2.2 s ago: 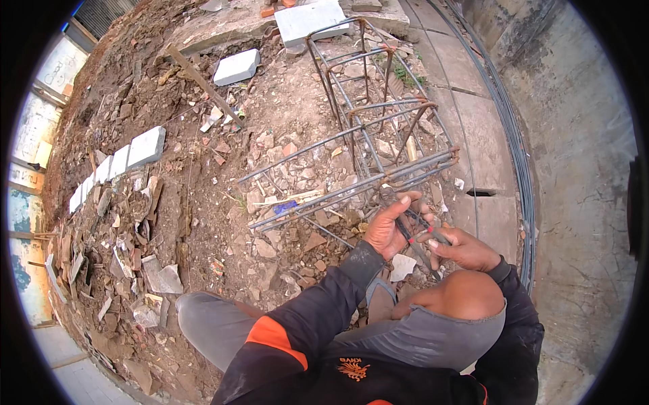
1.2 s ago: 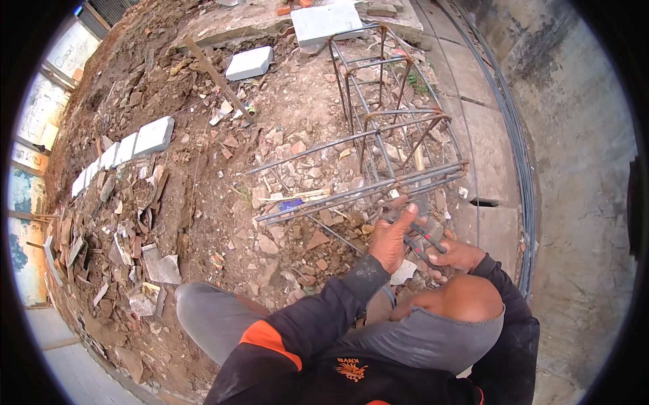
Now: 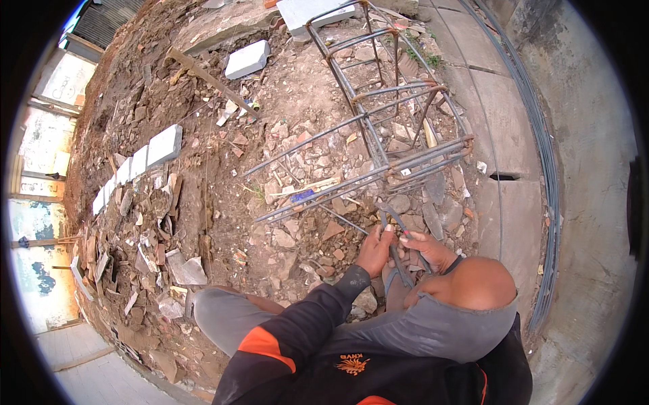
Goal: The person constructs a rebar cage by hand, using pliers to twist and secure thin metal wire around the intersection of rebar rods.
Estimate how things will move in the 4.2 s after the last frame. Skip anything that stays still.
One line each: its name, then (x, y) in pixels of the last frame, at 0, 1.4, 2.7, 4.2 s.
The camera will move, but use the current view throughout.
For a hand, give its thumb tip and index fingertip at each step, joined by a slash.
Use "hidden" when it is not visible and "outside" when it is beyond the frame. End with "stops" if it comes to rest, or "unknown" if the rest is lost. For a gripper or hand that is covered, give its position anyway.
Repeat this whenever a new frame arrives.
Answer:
long pliers with red bands: (396, 239) (372, 238) (393, 229) (393, 229)
rebar cage: (390, 116) (390, 116) (390, 116) (394, 100)
short rebar rod: (343, 220) (343, 220) (375, 244) (397, 123)
left hand: (389, 226)/(391, 234) (343, 239)/(334, 245) (340, 210)/(336, 216) (339, 174)/(355, 176)
right hand: (403, 239)/(401, 243) (389, 248)/(392, 243) (435, 226)/(449, 228) (476, 101)/(490, 116)

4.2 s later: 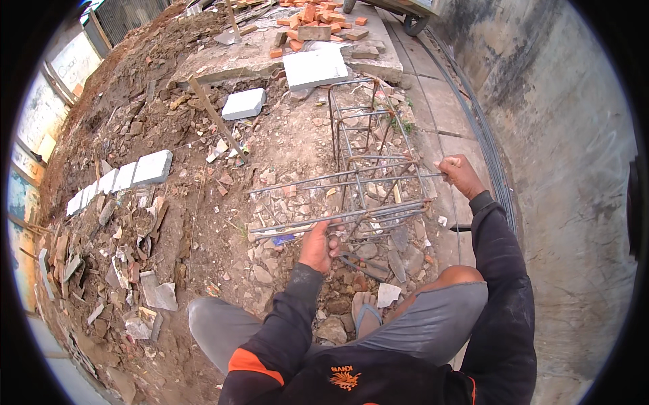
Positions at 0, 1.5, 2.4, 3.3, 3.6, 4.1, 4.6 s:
long pliers with red bands: (365, 268) (365, 268) (365, 268) (355, 260) (350, 262) (352, 264) (436, 253)
rebar cage: (373, 162) (376, 161) (383, 152) (376, 165) stops
short rebar rod: (375, 180) (348, 189) (374, 175) hidden hidden hidden hidden
short rebar rod: hidden hidden hidden (291, 259) (300, 264) (327, 246) (327, 246)
left hand: (324, 217)/(337, 220) (355, 182)/(365, 190) (356, 169)/(364, 173) (284, 257)/(288, 257) (282, 266)/(292, 267) (334, 278)/(331, 284) (319, 172)/(325, 174)
right hand: (437, 165)/(447, 176) (407, 177)/(411, 193) (424, 177)/(422, 173) (369, 282)/(368, 269) (372, 278)/(364, 265) (374, 280)/(371, 268) (425, 271)/(430, 264)

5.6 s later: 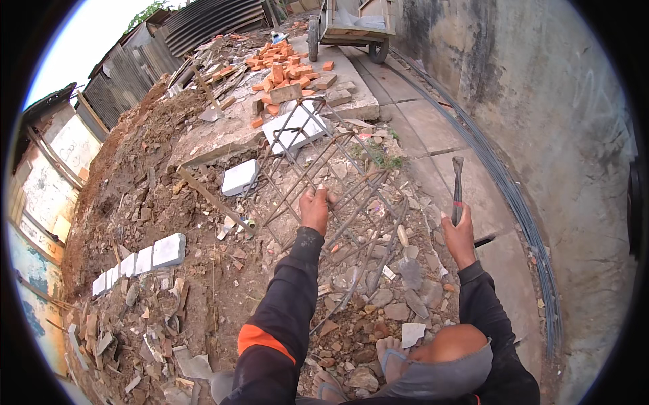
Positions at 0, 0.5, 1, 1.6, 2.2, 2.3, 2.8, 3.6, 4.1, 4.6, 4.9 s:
long pliers with red bands: (457, 194) (447, 219) (437, 194) (441, 198) (392, 238) (416, 220) (435, 216) (416, 235) (432, 221) (422, 236) (460, 192)
rebar cage: (324, 177) (322, 200) (323, 203) (330, 204) (324, 203) (329, 204) (329, 205) (328, 200) (327, 196) (332, 196) (331, 200)
left hand: (324, 184)/(328, 191) (355, 219)/(352, 216) (351, 237)/(348, 235) (354, 238)/(354, 234) (350, 240)/(350, 235) (352, 240)/(353, 235) (353, 240)/(354, 238) (350, 239)/(348, 236) stops
right hand: (446, 215)/(457, 207) (443, 242)/(443, 234) (434, 202)/(422, 207) (438, 216)/(428, 211) (399, 236)/(388, 241) (421, 232)/(416, 232) (434, 242)/(449, 227) (430, 251)/(438, 236) (424, 252)/(431, 233) (427, 256)/(430, 240) (449, 215)/(443, 211)

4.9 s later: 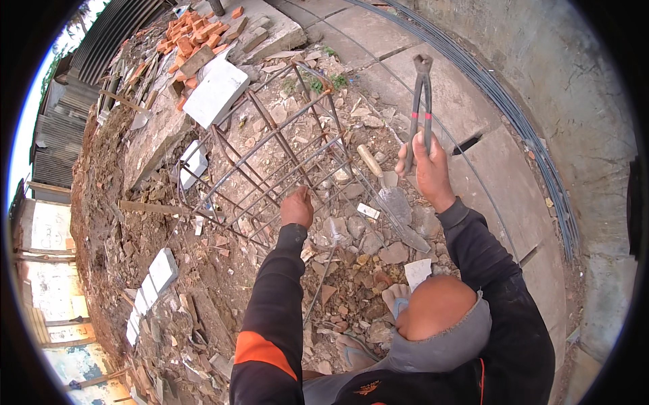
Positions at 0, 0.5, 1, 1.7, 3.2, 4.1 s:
long pliers with red bands: (421, 109) (404, 107) (364, 163) (426, 150) (296, 152) (259, 171)
rebar cage: (269, 162) (266, 162) (267, 159) (261, 142) (288, 208) (275, 218)
left hand: (308, 193)/(307, 190) (310, 198)/(308, 192) (312, 195)/(311, 190) (304, 176)/(296, 172) (318, 265)/(290, 228) (312, 256)/(284, 225)
right hand: (416, 137)/(407, 131) (393, 134)/(367, 139) (370, 179)/(357, 186) (411, 180)/(414, 182) (352, 151)/(355, 117) (298, 183)/(301, 171)

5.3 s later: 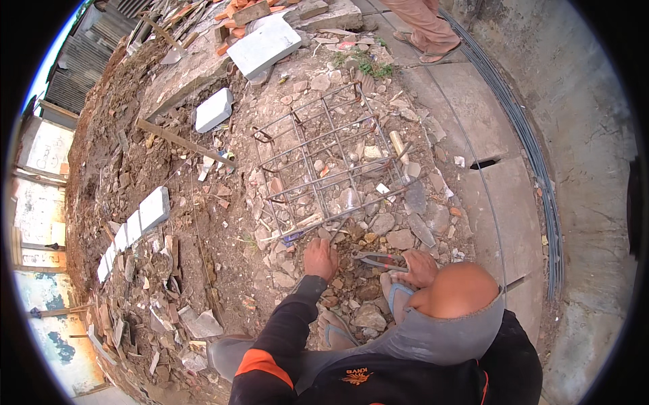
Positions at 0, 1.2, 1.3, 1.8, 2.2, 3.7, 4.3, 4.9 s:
rebar cage: (327, 162) (327, 162) (327, 162) (327, 162) (327, 162) (329, 170) (327, 174) (333, 173)
short rebar rod: (327, 246) (289, 143) (316, 123) (349, 126) (355, 154) (371, 181) (372, 183) (379, 183)
left hand: (335, 251)/(330, 244) (320, 166)/(320, 162) (344, 157)/(339, 157) (360, 187)/(359, 182) (354, 206)/(350, 197) (373, 191)/(366, 189) (368, 200)/(372, 181) (376, 194)/(379, 182)
right hand: (400, 273)/(408, 255) (419, 111)/(417, 93) (364, 97)/(364, 70) (337, 103)/(348, 102) (353, 130)/(354, 128) (382, 168)/(375, 164) (395, 174)/(389, 169) (403, 173)/(398, 169)

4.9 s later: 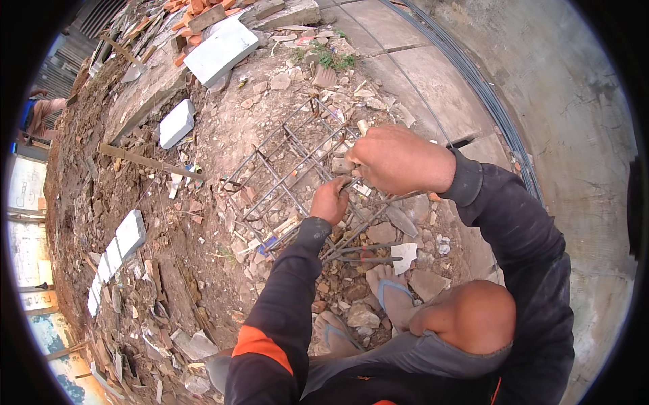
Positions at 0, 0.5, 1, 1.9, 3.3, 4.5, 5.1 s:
rebar cage: (296, 177) (297, 175) (295, 175) (290, 162) (317, 161) (308, 175) (312, 170)
short rebar rod: (347, 180) (347, 176) (350, 169) (349, 177) hidden (355, 170) (351, 171)
left hand: (345, 192)/(347, 178) (344, 191)/(346, 179) (354, 187)/(346, 181) (334, 201)/(333, 180) (350, 193)/(350, 178) (359, 183)/(349, 185) (356, 185)/(346, 187)
right hand: (371, 168)/(365, 164) (367, 162)/(364, 159) (370, 165)/(362, 159) (375, 167)/(376, 163) (379, 175)/(380, 166) (417, 237)/(419, 234) (350, 280)/(349, 276)

